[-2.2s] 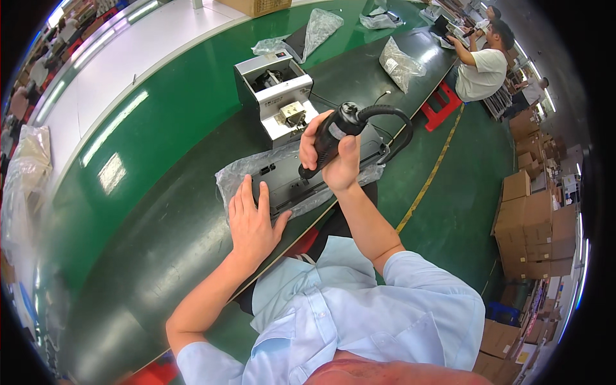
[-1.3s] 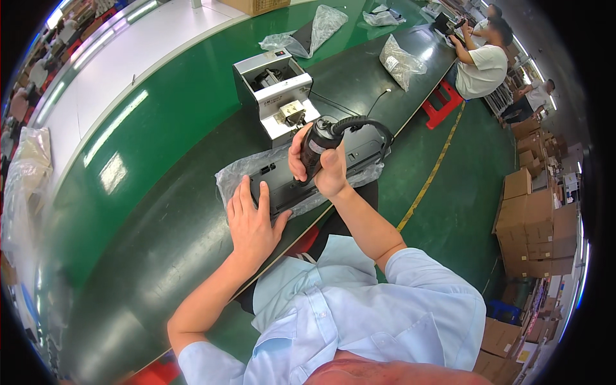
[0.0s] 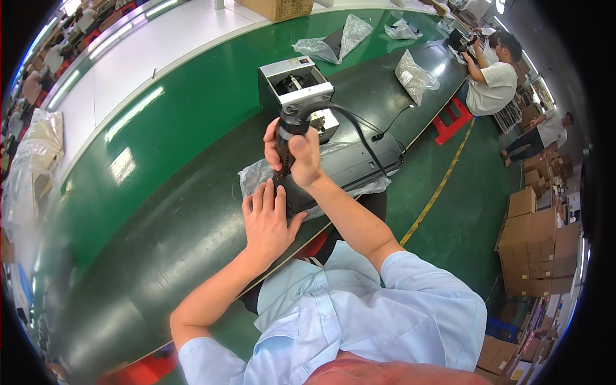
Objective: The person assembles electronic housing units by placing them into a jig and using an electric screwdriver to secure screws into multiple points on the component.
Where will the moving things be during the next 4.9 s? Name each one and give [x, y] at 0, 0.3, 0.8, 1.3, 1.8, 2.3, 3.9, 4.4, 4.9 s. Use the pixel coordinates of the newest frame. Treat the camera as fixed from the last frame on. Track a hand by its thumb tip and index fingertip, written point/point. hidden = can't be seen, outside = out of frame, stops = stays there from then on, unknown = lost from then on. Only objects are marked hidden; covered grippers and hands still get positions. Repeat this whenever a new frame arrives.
black corded electric screwdriver: [288, 138] [353, 98] [339, 165] [311, 188] [420, 149] [380, 131] hidden [385, 135] hidden
black keyboard housing on plastic bag: [327, 171] [326, 177] [313, 182] [330, 174] [319, 190] [318, 194] [180, 117] stops
left hand: [300, 215]/[280, 188] [302, 217]/[283, 188] [301, 218]/[283, 188] [301, 217]/[286, 193] [267, 232]/[255, 187] [295, 230]/[296, 186] [235, 160]/[237, 156] unknown
right hand: [302, 138]/[273, 137] [376, 98]/[337, 85] [369, 171]/[317, 155] [331, 207]/[293, 191] [447, 126]/[415, 132] [384, 112]/[370, 111] unknown

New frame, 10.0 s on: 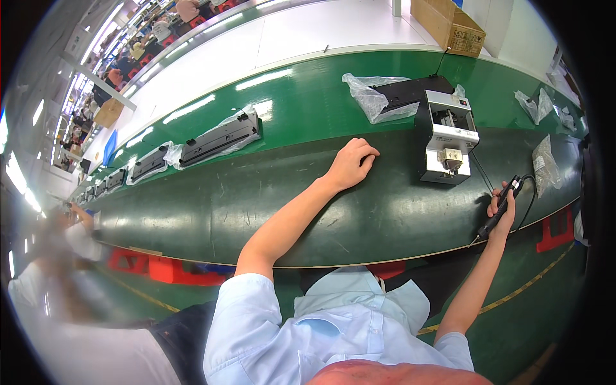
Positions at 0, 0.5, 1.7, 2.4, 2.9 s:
black corded electric screwdriver: [498, 209] [497, 209] [500, 211] [494, 156] [476, 174]
black keyboard housing on plastic bag: [219, 139] [225, 138] [411, 216] [433, 211] [431, 208]
left hand: [371, 157]/[375, 155] [256, 141]/[236, 123] [428, 248]/[441, 233] [411, 241]/[423, 204] [411, 240]/[421, 203]

